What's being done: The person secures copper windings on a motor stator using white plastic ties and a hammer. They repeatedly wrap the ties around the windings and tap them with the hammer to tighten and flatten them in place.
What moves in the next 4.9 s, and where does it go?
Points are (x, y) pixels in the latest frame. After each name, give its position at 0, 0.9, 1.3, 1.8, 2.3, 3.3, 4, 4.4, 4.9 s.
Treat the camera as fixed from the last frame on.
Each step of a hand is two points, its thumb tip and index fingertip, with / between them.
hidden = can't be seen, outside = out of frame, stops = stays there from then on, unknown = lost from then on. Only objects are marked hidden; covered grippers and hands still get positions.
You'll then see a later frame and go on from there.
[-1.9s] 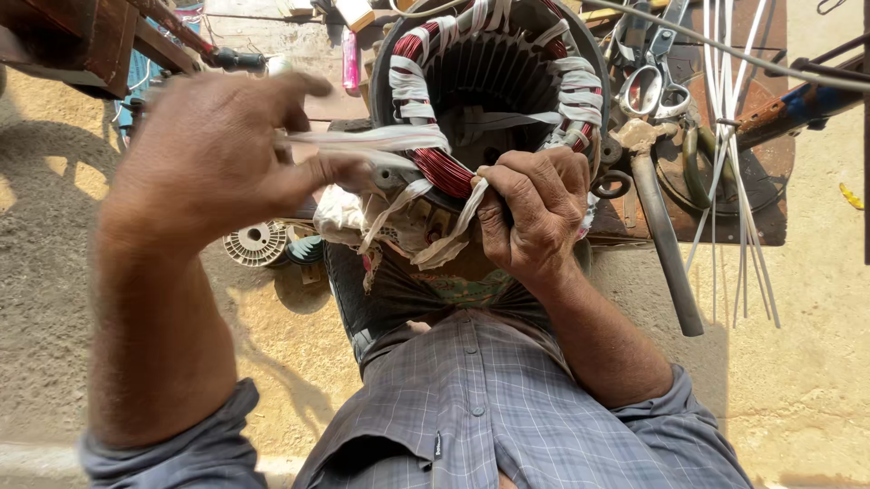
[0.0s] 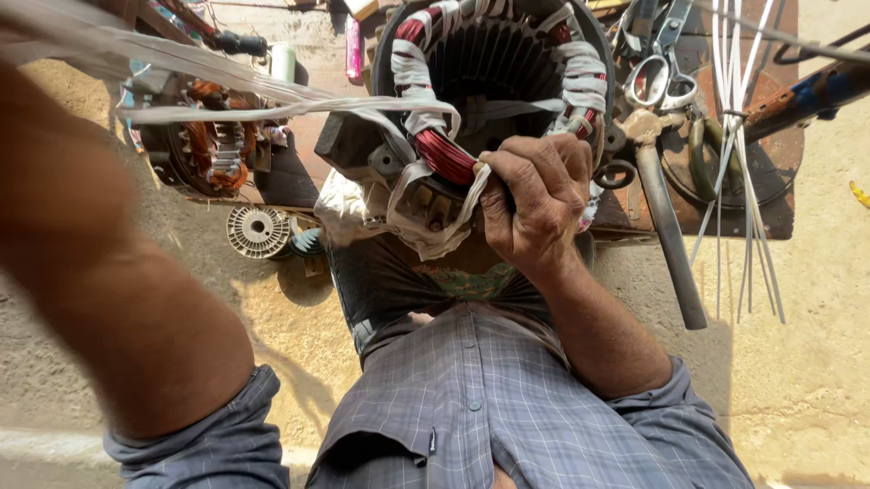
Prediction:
ball-peen hammer: (665, 215) (665, 215) (665, 215) (665, 215) (665, 215) (665, 215) (681, 175) (697, 196) (671, 163)
white plastic tie strip: (279, 98) (391, 161) (405, 169) (415, 159) (441, 98) (492, 95) (478, 81) (472, 75) (476, 83)
large motor stator with red windings: (492, 82) (490, 87) (496, 85) (498, 90) (501, 71) (522, 78) (514, 81) stops
right hand: (478, 169)/(486, 160) (474, 160)/(480, 153) (465, 165)/(471, 152) (459, 193)/(475, 152) (435, 180)/(471, 143) (515, 197)/(538, 135) (655, 176)/(685, 159) (676, 209)/(717, 193) (638, 162)/(656, 166)

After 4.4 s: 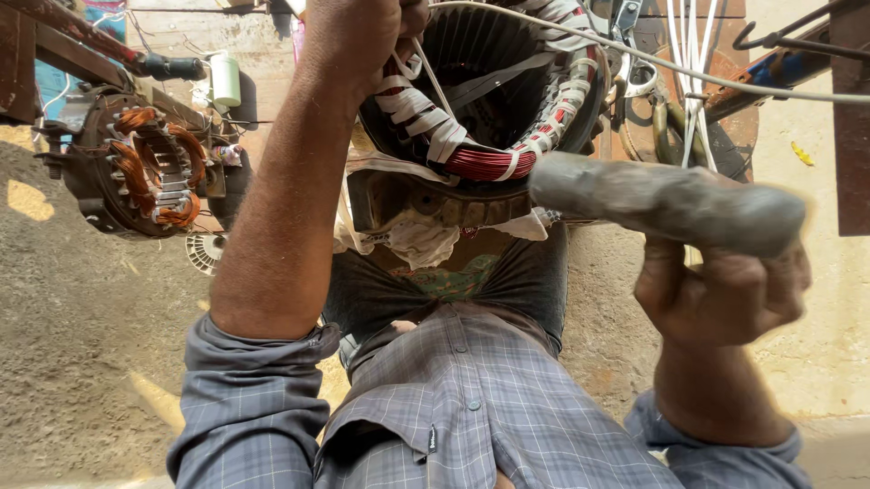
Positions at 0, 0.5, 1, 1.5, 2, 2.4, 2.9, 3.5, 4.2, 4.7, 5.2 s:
ball-peen hammer: (680, 215) (656, 186) (602, 219) (575, 247) (595, 283) (664, 202) (633, 177) (642, 259) (650, 176) (635, 151) (622, 226)
white plastic tie strip: (432, 82) (439, 95) (449, 112) (482, 199) (469, 191) (498, 202) (487, 207) (483, 211) stops
right hand: (655, 218)/(695, 202) (614, 171)/(633, 176) (586, 232)/(609, 207) (540, 249)/(539, 235) (544, 285)/(558, 294) (627, 216)/(641, 185) (572, 183)/(586, 124) (565, 242)/(578, 228) (596, 199)/(594, 151) (574, 187)/(572, 129) (584, 223)/(602, 183)

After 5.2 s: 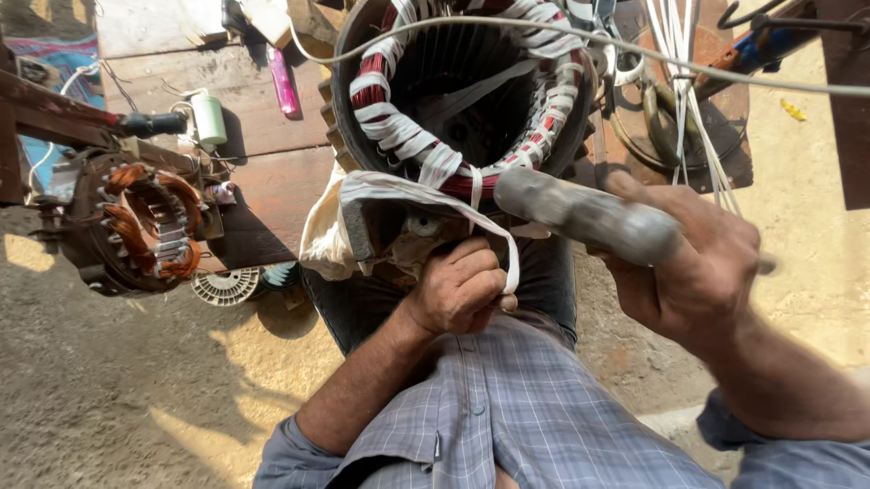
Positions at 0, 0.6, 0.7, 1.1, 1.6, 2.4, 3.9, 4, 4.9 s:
ball-peen hammer: (625, 228) (621, 232) (606, 244) (661, 218) (664, 181) stops
white plastic tie strip: (476, 215) (475, 214) (474, 211) (473, 211) (475, 219) outside (297, 274) (209, 273) (359, 166)
left hand: (522, 292)/(500, 286) (525, 291)/(500, 282) (524, 289)/(500, 281) (525, 283)/(499, 281) (523, 311)/(500, 312) (306, 482)/(210, 432) (139, 359)/(120, 337) outside outside
right hand: (586, 222)/(600, 181) (574, 234)/(587, 182) (578, 230)/(597, 192) (617, 153)/(638, 121) (569, 168)/(574, 157) (471, 197)/(481, 189) (478, 190)/(487, 188) (480, 189)/(487, 187) (472, 197)/(477, 185)

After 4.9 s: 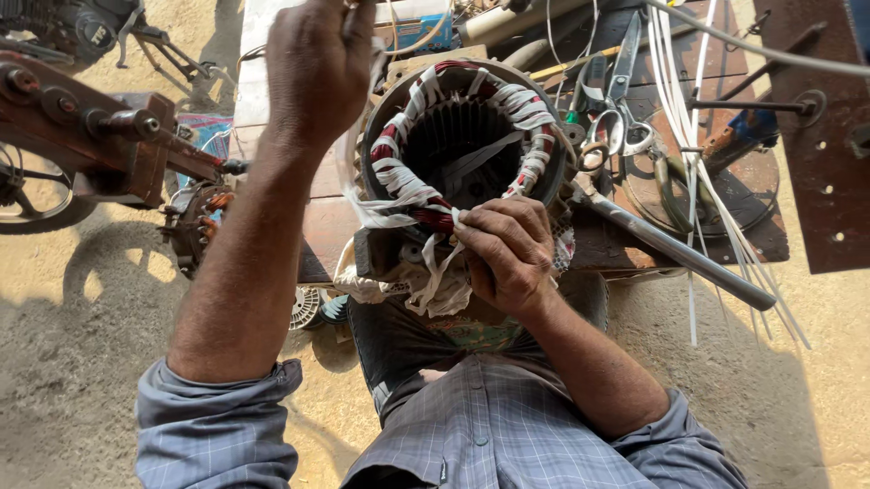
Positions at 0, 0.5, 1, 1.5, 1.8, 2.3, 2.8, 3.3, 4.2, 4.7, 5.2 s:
white plastic tie strip: (364, 206) (397, 138) (401, 126) (422, 222) (432, 271) (368, 158) (434, 256) (350, 196) (384, 213) (453, 167) (351, 226)
left hand: outside (628, 41)/(619, 45) (368, 47)/(358, 48) unknown
right hand: (456, 238)/(456, 228) (458, 244)/(457, 229) (461, 251)/(461, 231) (459, 242)/(459, 231) (461, 241)/(461, 232) (459, 241)/(460, 232) (461, 240)/(461, 232) (456, 239)/(459, 233) (457, 236)/(460, 229) (453, 237)/(460, 230) (459, 217)/(462, 216)

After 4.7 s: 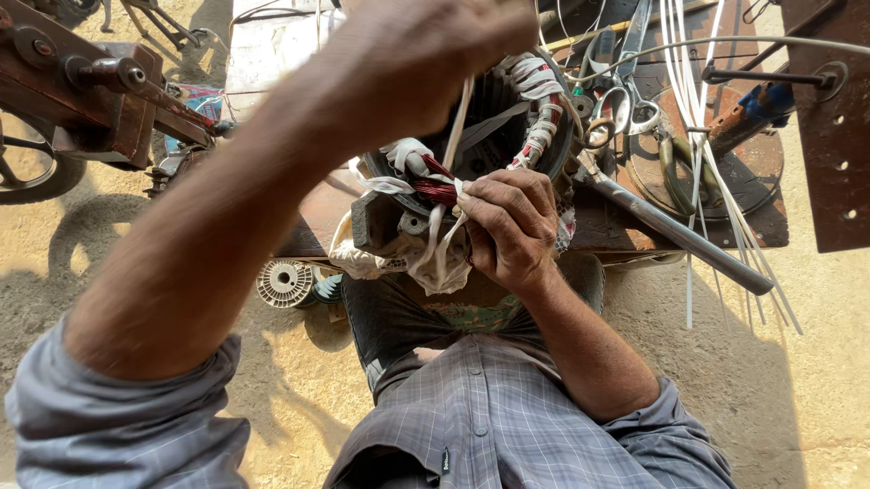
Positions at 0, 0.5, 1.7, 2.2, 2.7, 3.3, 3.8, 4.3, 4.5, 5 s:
ball-peen hammer: (669, 227) (669, 227) (669, 227) (669, 227) (669, 227) (673, 232) (667, 238) (600, 218) (596, 224) (573, 193)
white plastic tie strip: (457, 129) (350, 178) (354, 124) (301, 224) (428, 221) (361, 195) (361, 182) (358, 182) (357, 184) (349, 186)
left hand: (473, 74)/(503, 74) (370, 71)/(351, 17) (300, 85)/(301, 109) (123, 313)/(152, 314) (410, 253)/(414, 236) (348, 249)/(372, 256) (358, 219)/(381, 233) (392, 230)/(390, 241) (318, 238)/(360, 249) (292, 239)/(337, 252)
right hand: (453, 207)/(461, 199) (461, 186)/(463, 184) (452, 198)/(456, 180) (448, 208)/(450, 167) (398, 323)/(389, 303) (595, 187)/(627, 171) (637, 214)/(655, 200) (552, 249)/(551, 208) (528, 232)/(507, 158) (512, 211)/(493, 131)

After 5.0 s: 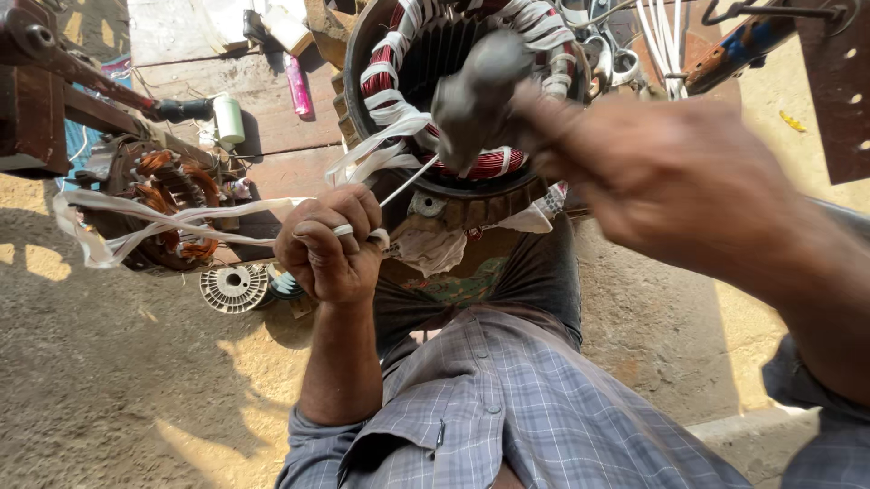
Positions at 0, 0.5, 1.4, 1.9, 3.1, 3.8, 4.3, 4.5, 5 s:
ball-peen hammer: (605, 149) (615, 105) (637, 211) (616, 163) (598, 169) (599, 116) (585, 168) (598, 155) (614, 186)
white plastic tie strip: (353, 166) (356, 162) (364, 166) (353, 180) (353, 160) (352, 173) (356, 183) (356, 172) (358, 169)
left hand: (298, 238)/(345, 246) (290, 240)/(339, 246) (276, 244)/(329, 259) (441, 286)/(423, 287) (399, 277)/(419, 284) (405, 275)/(420, 291) (399, 281)/(415, 296) (405, 276)/(416, 286) (447, 277)/(436, 285)
right hand: (555, 175)/(531, 84) (575, 125)/(538, 72) (591, 224)/(586, 176) (594, 188)/(582, 124) (562, 140)/(533, 85) (577, 134)/(562, 73) (553, 189)/(526, 135) (586, 206)/(593, 122) (603, 190)/(599, 150)

